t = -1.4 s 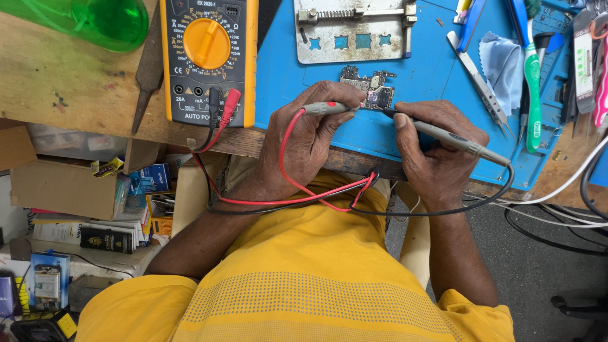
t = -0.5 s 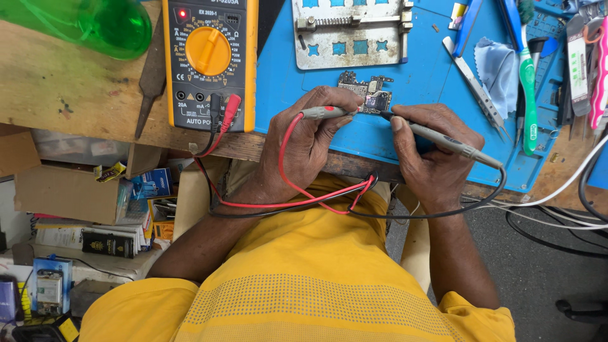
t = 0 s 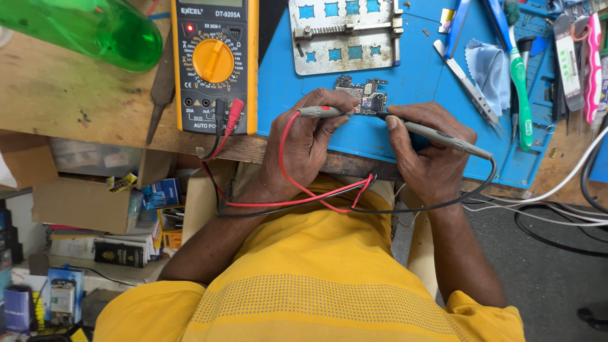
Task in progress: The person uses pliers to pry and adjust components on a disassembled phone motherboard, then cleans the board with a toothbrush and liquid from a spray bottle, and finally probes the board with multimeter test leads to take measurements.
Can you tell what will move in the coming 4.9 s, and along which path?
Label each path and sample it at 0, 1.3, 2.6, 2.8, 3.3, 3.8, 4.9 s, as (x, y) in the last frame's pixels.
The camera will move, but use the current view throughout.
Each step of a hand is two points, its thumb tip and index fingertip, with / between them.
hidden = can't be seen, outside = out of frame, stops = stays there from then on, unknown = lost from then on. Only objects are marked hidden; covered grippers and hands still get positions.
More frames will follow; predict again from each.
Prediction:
grey multimeter probe with red lead: (324, 112) (312, 125) stops
grey multimeter probe with black lead: (435, 136) (425, 151) (425, 152) (425, 153) (424, 153) stops
left hand: (347, 119)/(349, 109) (341, 136)/(343, 127) (339, 135)/(342, 126) (340, 135)/(342, 126) (338, 134)/(342, 127) stops
right hand: (392, 118)/(393, 111) (383, 138)/(384, 132) (382, 138)/(382, 131) stops

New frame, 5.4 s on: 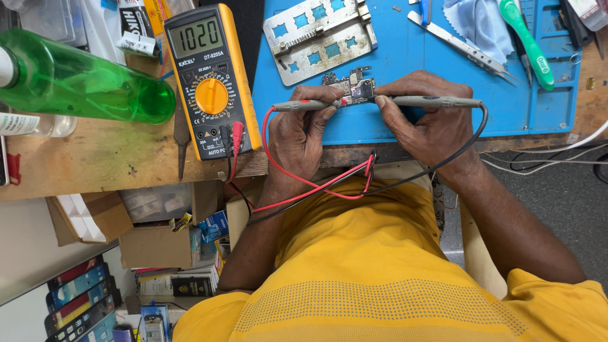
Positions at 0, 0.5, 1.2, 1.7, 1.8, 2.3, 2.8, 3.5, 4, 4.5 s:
phone motherboard: (350, 88) (350, 88) (357, 69) (361, 70) (360, 71) (367, 72) (370, 75) (374, 75) (373, 79) (378, 69)
grey multimeter probe with red lead: (306, 105) (291, 109) (284, 115) (297, 111) (309, 117) (309, 126) (310, 133) (312, 135) (310, 135) (295, 119)
grey multimeter probe with black lead: (430, 101) (408, 105) (409, 97) (405, 97) (404, 100) (421, 79) (417, 78) (418, 82) (418, 82) (404, 91)
left hand: (335, 108)/(335, 96) (308, 102)/(308, 94) (317, 89)/(321, 95) (339, 75)/(320, 56) (347, 81)/(329, 55) (339, 85)/(325, 65) (337, 87)/(321, 70) (336, 92)/(324, 74) (338, 93)/(322, 75) (331, 77)/(320, 58)
right hand: (382, 98)/(380, 92) (381, 95)/(382, 74) (375, 89)/(383, 68) (374, 90)/(380, 71) (376, 92)/(381, 73) (377, 81)/(393, 54) (373, 83)/(392, 53) (374, 83)/(394, 55) (373, 85)/(391, 56) (395, 77)/(399, 48)

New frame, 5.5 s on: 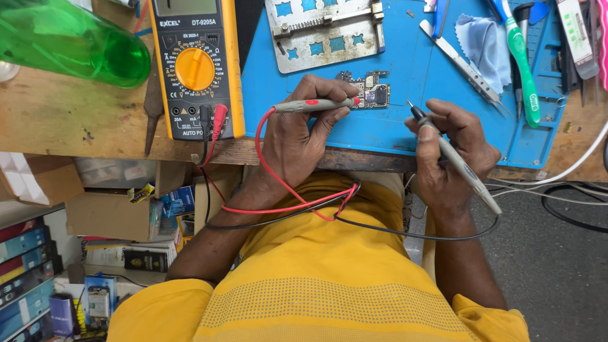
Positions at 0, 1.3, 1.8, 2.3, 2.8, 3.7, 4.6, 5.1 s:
grey multimeter probe with black lead: (458, 161) (418, 148) (417, 148) (418, 147) (418, 147) (417, 149) stops
right hand: (430, 122)/(434, 104) (381, 123)/(384, 108) (379, 121)/(384, 108) stops

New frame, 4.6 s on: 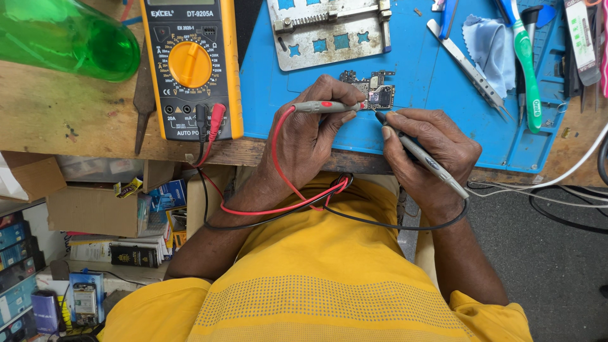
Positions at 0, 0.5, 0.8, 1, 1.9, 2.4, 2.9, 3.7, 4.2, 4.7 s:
grey multimeter probe with red lead: (327, 106) (326, 109) (327, 109) (327, 109) (325, 110) (327, 108) (326, 107) (327, 107) (214, 197) (96, 225)
grey multimeter probe with black lead: (424, 156) (420, 157) (420, 157) (420, 157) (419, 157) (437, 145) (457, 143) (452, 141) (277, 197) (90, 221)
left hand: (355, 110)/(354, 96) (355, 113)/(354, 99) (355, 113)/(353, 98) (354, 114)/(353, 98) (353, 114)/(351, 100) (354, 113)/(352, 98) (355, 113)/(352, 101) (355, 112)/(352, 100) (252, 198)/(272, 196) (93, 236)/(101, 211)
right hand: (386, 130)/(391, 116) (383, 131)/(388, 117) (382, 132)/(387, 118) (382, 131)/(387, 117) (383, 132)/(387, 118) (401, 122)/(412, 103) (413, 117)/(416, 110) (410, 115)/(414, 103) (298, 218)/(308, 199) (392, 132)/(397, 114)

